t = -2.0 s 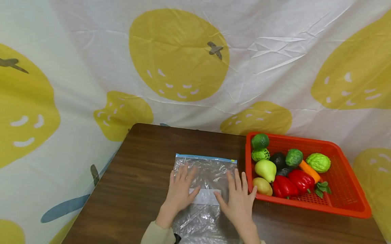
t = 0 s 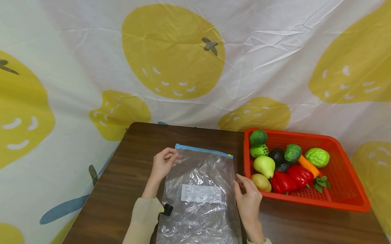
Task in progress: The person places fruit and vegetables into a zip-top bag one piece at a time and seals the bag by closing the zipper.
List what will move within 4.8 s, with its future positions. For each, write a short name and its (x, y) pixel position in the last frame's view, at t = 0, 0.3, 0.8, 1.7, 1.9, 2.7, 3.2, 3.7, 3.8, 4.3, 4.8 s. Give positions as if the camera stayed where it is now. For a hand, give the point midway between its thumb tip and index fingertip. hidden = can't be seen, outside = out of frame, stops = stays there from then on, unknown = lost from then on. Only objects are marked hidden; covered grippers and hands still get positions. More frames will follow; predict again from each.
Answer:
clear zip-top bag with blue zipper: (200, 198) (200, 195) (195, 189) (192, 182) (192, 181) (196, 189) (197, 193) (200, 155) (202, 157) (202, 175) (198, 175)
left hand: (177, 152) (175, 150) (169, 147) (161, 144) (161, 145) (179, 162) (183, 167) (190, 177) (193, 180) (204, 198) (206, 188)
right hand: (230, 174) (230, 174) (232, 171) (232, 168) (232, 166) (219, 150) (211, 146) (209, 134) (212, 138) (224, 166) (219, 182)

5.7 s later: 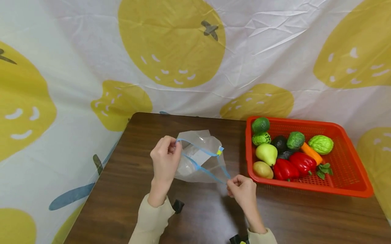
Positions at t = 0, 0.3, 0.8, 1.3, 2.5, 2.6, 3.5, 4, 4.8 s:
clear zip-top bag with blue zipper: (199, 157) (196, 145) (196, 154) (197, 154) (195, 148) stops
left hand: (175, 141) (175, 143) (185, 150) (187, 149) (198, 151) stops
right hand: (224, 179) (221, 172) (222, 177) (223, 180) (256, 144) (257, 138) (253, 125) (252, 126) (256, 125)

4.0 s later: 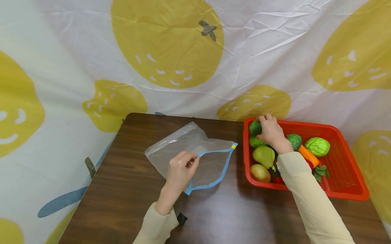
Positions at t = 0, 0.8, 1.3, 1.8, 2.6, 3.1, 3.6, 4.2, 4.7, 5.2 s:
clear zip-top bag with blue zipper: (191, 150) (190, 150) (191, 149) (192, 149) (192, 150) (197, 153) stops
green avocado: (256, 128) (256, 128) (257, 128) (246, 130) (206, 166) hidden hidden hidden hidden hidden
right hand: (250, 127) (254, 127) (254, 127) (243, 132) (202, 164) (195, 164) unknown

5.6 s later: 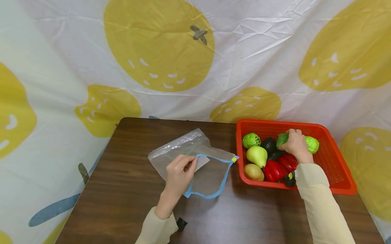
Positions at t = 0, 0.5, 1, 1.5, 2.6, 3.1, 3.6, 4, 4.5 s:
dark green cabbage: (283, 141) (282, 141) (282, 140) (251, 149) (199, 158) (198, 154) (197, 151) stops
right hand: (273, 139) (274, 139) (272, 139) (245, 149) (196, 165) unknown

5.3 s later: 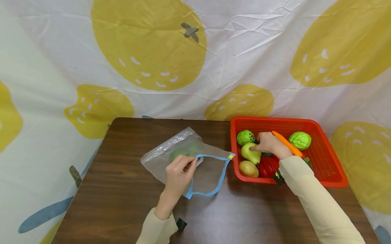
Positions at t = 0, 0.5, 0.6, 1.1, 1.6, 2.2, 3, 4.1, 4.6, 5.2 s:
yellow-green pear: (250, 152) (250, 153) (250, 153) (249, 153) (250, 153) (254, 147) (231, 163) hidden (172, 170) (171, 164)
right hand: (248, 146) (245, 149) (245, 149) (244, 151) (244, 150) (250, 145) (229, 158) unknown

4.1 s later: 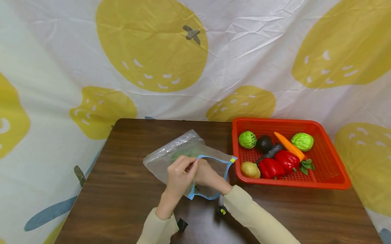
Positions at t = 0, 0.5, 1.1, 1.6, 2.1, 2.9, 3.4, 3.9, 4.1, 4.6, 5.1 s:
light green artichoke: (247, 140) (247, 140) (247, 140) (247, 140) (247, 140) (246, 140) (246, 140) (245, 140) (245, 140) (249, 134) (240, 153)

